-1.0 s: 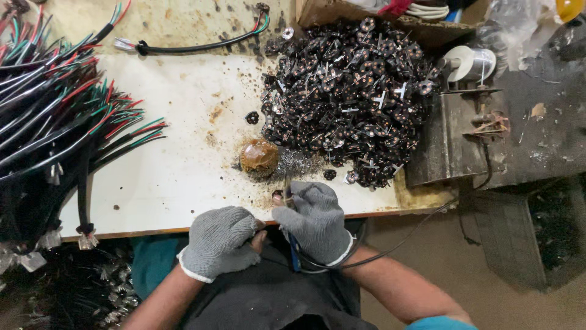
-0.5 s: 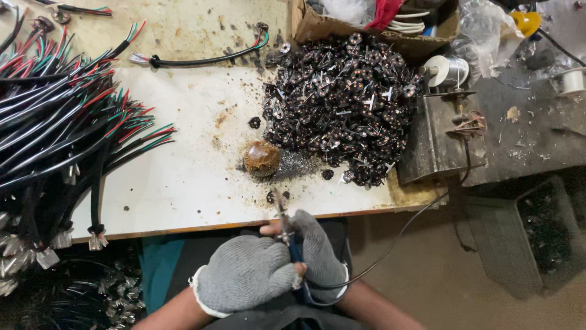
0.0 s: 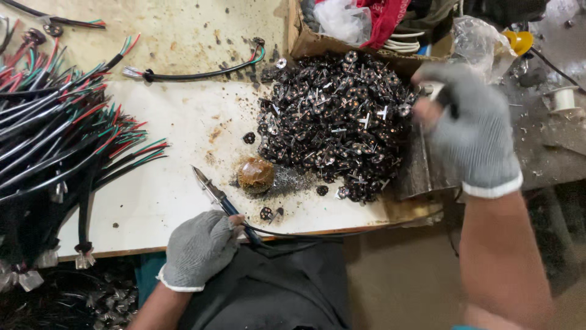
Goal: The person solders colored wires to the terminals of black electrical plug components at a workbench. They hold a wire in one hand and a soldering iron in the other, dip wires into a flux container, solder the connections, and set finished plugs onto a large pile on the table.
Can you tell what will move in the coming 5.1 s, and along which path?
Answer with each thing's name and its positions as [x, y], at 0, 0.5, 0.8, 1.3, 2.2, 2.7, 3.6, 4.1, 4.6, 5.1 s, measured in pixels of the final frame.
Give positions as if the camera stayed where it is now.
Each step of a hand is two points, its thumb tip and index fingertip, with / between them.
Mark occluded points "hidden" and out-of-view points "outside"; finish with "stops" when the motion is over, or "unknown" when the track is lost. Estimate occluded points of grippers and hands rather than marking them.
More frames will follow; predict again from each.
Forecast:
blue-handled soldering iron: [225, 204] [225, 199] [250, 206] stops
black smartphone: hidden hidden hidden outside outside outside [429, 21] outside outside outside
red patterned cloth: [377, 18] [377, 18] [377, 18] [377, 18] [377, 18] [377, 18] outside outside outside outside
left hand: [239, 234]/[241, 221] [269, 223]/[275, 205] [376, 66]/[383, 64] [411, 29]/[389, 10] [400, 20]/[383, 18] [393, 27]/[387, 17] [418, 2]/outside [415, 19]/outside outside [416, 37]/[419, 34]
right hand: [414, 111]/[415, 87] [414, 0]/outside [425, 0]/outside outside outside outside [454, 13]/[453, 4] [491, 14]/[483, 1] outside outside

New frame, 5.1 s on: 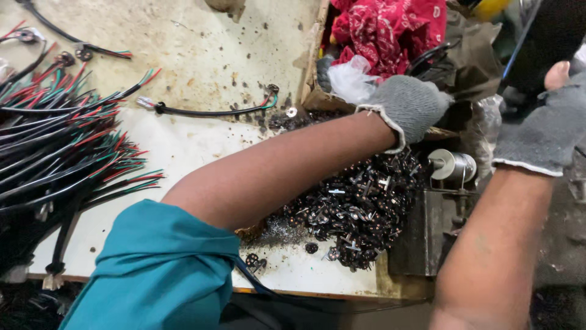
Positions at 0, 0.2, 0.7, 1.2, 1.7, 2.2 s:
black smartphone: [544, 46] [540, 35] [467, 43] [313, 40] outside outside
left hand: [432, 109]/[437, 106] [443, 107]/[444, 93] [447, 69]/[428, 42] [306, 41]/[308, 19] outside outside
right hand: [546, 71]/[524, 67] [550, 67]/[519, 68] [467, 87]/[477, 71] [527, 81]/[513, 87] [482, 80]/[495, 72] [462, 83]/[473, 78]

